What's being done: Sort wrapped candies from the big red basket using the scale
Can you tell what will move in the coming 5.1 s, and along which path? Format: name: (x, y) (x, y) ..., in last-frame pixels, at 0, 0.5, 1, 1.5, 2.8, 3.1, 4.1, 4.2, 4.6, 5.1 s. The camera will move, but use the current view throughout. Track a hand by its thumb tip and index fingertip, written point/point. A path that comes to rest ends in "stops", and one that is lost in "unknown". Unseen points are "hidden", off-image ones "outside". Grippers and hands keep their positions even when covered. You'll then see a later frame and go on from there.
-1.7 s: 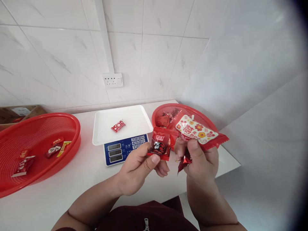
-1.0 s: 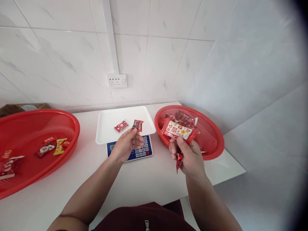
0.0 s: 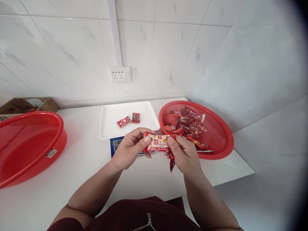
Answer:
red and white floral packet: (158, 142) (154, 138) (137, 124) (134, 127) stops
red candy with white heart logo: (172, 162) (175, 163) (168, 158) (155, 149) (140, 115) (133, 119) stops
left hand: (151, 138)/(155, 133) (147, 149)/(152, 153) (132, 132)/(137, 130) (152, 154)/(155, 151) (145, 170)/(148, 166) (144, 169)/(147, 166) stops
right hand: (167, 139)/(165, 150) (169, 139)/(162, 130) (164, 137)/(161, 132) (168, 140)/(158, 139) (139, 117)/(142, 116) (141, 123)/(144, 112) (199, 124)/(196, 125) (201, 127)/(198, 128) (191, 136)/(185, 126) (193, 131)/(191, 128)

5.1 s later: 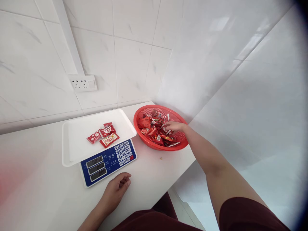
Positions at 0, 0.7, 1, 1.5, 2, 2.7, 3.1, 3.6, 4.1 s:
red packet with white flower pattern: hidden (167, 122) (166, 120) (155, 120) (119, 132) (98, 129) (101, 128) stops
left hand: (130, 181)/(132, 177) (130, 181)/(131, 177) (129, 181)/(131, 177) (129, 181)/(131, 178) (130, 184)/(132, 179) (129, 185)/(132, 180) (130, 184)/(132, 179) (133, 183)/(135, 178) (93, 144)/(94, 141)
right hand: (164, 131)/(162, 128) (169, 119)/(166, 118) (167, 122)/(166, 116) (157, 122)/(156, 120) (118, 133)/(117, 131) (110, 133)/(98, 128) (136, 156)/(132, 156) (134, 172)/(135, 179) (134, 169)/(135, 175)

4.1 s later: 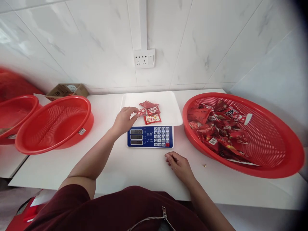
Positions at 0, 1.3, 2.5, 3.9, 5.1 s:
small red polka-dot candy: (141, 112) (100, 101) (74, 111) (74, 111) hidden
red packet with white flower pattern: (148, 105) (148, 105) (147, 104) (85, 114) (85, 114)
left hand: (138, 116)/(139, 113) (97, 103)/(98, 101) (136, 113)/(141, 105) (135, 104)/(136, 98) (124, 106)/(129, 101)

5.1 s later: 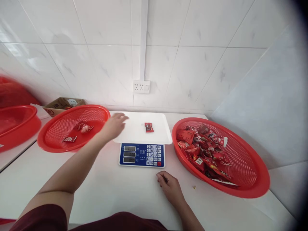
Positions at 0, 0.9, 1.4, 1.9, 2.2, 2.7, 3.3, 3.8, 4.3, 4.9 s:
dark red candy with white circle: hidden hidden hidden hidden hidden hidden hidden hidden (156, 154) (165, 148)
small orange candy: hidden hidden hidden hidden hidden hidden hidden hidden (143, 140) (137, 137)
small orange candy: hidden hidden hidden hidden hidden hidden hidden hidden (148, 150) (141, 146)
left hand: (122, 123)/(127, 119) (110, 125)/(108, 115) (162, 158)/(165, 151) (162, 160)/(167, 155) (161, 158)/(166, 154) (160, 158)/(165, 154) (158, 156)/(165, 152) (166, 153)/(168, 141) (147, 141)/(153, 141) (142, 140)/(144, 142)
right hand: (158, 175)/(157, 180) (157, 176)/(156, 181) (209, 149)/(208, 149) unknown

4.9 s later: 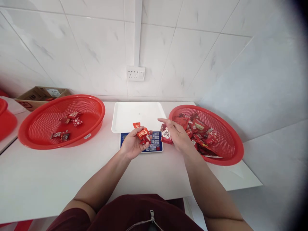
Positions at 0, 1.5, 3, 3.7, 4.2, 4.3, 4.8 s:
dark red candy with white circle: (166, 133) (142, 121) stops
small orange candy: (137, 126) (149, 125) stops
small orange candy: (142, 134) (148, 165) (157, 120) stops
plain red candy pouch: hidden hidden (189, 119) (145, 115) stops
red candy with white label: (147, 139) (147, 172) (146, 171) (145, 172) (147, 169) (149, 167) (154, 160)
left hand: (143, 128)/(146, 129) (145, 150)/(152, 160) (150, 159)/(149, 162) (148, 160)/(148, 162) (151, 160)/(149, 161) (152, 161)/(150, 161) (151, 157)/(149, 153)
right hand: (166, 120)/(157, 120) (150, 167)/(146, 164) (191, 114)/(186, 111) (147, 118)/(147, 103) (152, 168)/(147, 156) (151, 168)/(147, 158) (160, 158)/(156, 152)

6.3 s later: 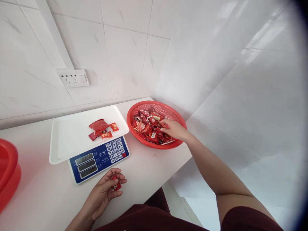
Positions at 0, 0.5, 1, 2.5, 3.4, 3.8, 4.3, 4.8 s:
small red candy with white lettering: (116, 184) (115, 184) (113, 186) (110, 192) (114, 184) (116, 181) (110, 175) (114, 182)
bunch of dark red candies: hidden hidden (157, 131) (90, 112) (128, 187) (128, 183) (123, 176) (125, 184)
left hand: (121, 179)/(120, 171) (120, 178)/(119, 172) (117, 179)/(117, 173) (115, 183)/(117, 177) (121, 204)/(128, 171) (124, 189)/(126, 172) (102, 168)/(118, 165) (110, 172)/(120, 167)
right hand: (161, 129)/(159, 123) (154, 138)/(154, 135) (156, 132)/(152, 129) (88, 115)/(89, 112) (124, 194)/(123, 193) (122, 189)/(120, 188) (120, 170)/(123, 177) (118, 182)/(118, 183)

